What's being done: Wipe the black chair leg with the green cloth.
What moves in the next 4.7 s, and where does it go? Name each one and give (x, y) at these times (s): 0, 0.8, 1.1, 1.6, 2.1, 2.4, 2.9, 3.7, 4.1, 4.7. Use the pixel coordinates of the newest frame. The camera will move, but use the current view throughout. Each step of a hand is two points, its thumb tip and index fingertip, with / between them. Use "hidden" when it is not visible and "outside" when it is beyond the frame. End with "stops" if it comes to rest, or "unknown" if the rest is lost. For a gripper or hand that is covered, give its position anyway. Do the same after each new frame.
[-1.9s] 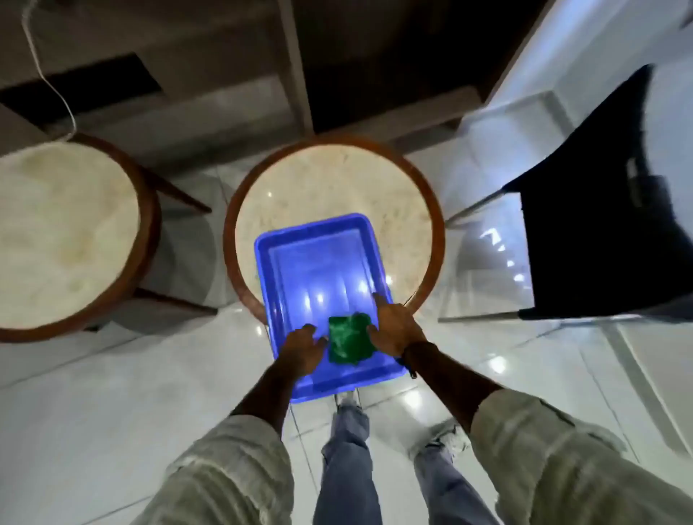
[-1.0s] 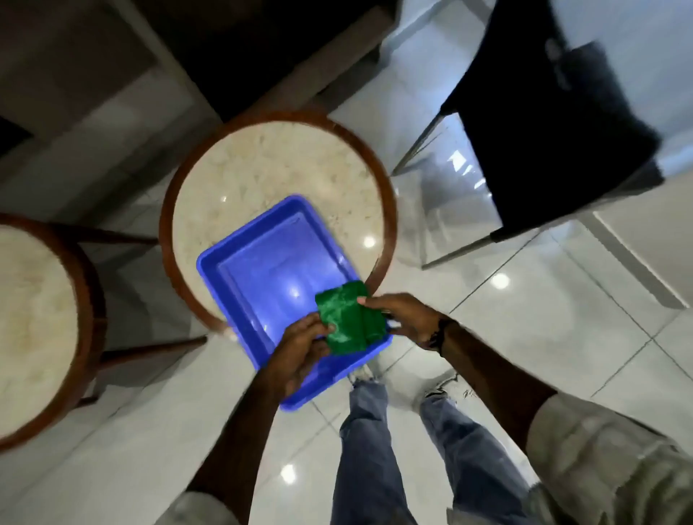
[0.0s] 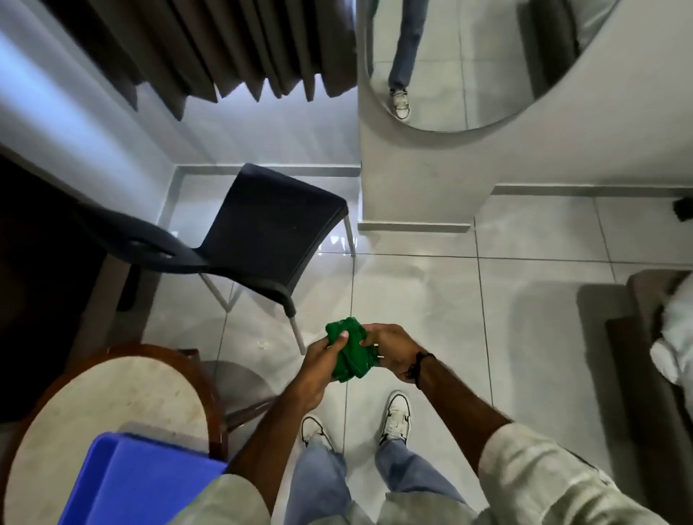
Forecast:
green cloth: (351, 349) (339, 326) (340, 320) (329, 347) (318, 339) (303, 325) (300, 320) (305, 326) stops
left hand: (347, 333)/(352, 334) (326, 312)/(333, 305) (328, 295)/(332, 291) (295, 281)/(300, 280) (286, 282)/(298, 279) stops
right hand: (366, 347)/(353, 336) (341, 322)/(349, 327) (351, 327)/(350, 327) (330, 344)/(333, 343) (312, 336)/(318, 335) (298, 325)/(304, 322) (298, 323)/(303, 319) (300, 333)/(302, 326) stops

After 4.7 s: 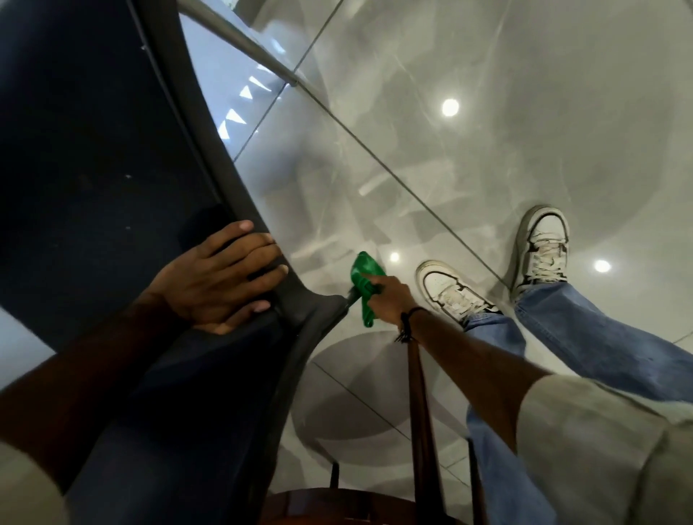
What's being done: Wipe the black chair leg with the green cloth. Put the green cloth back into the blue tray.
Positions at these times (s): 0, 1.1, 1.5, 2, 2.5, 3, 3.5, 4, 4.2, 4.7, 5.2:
green cloth: (367, 283) (409, 262) (361, 160) (261, 2) (222, 3) outside (240, 16) (230, 10) (244, 26) outside outside
left hand: (265, 289)/(276, 252) (275, 279)/(271, 243) (205, 128)/(193, 85) (196, 113)/(196, 69) (196, 113)/(199, 74) (192, 112)/(197, 77) (194, 112)/(198, 80) (193, 113)/(197, 77) (195, 114)/(199, 79) (192, 97)/(194, 87) unknown
right hand: (376, 300)/(364, 276) (427, 274)/(408, 250) (377, 171)/(362, 146) (267, 26)/outside (237, 34)/outside (226, 33)/outside (252, 38)/(226, 13) (245, 45)/outside (256, 48)/(234, 15) outside unknown

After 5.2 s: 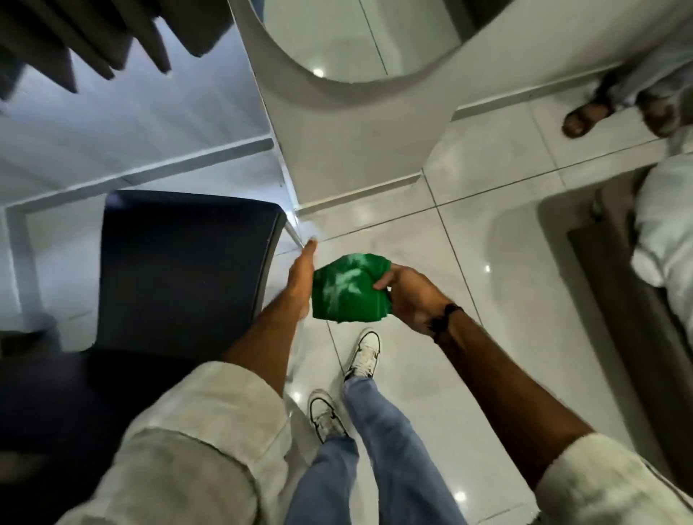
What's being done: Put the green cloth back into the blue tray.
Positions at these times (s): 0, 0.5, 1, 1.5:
green cloth: (351, 288) (348, 408) outside outside
left hand: (318, 240)/(328, 262) (320, 410)/(321, 394) outside outside
right hand: (380, 294)/(358, 272) (377, 405)/(367, 390) outside outside

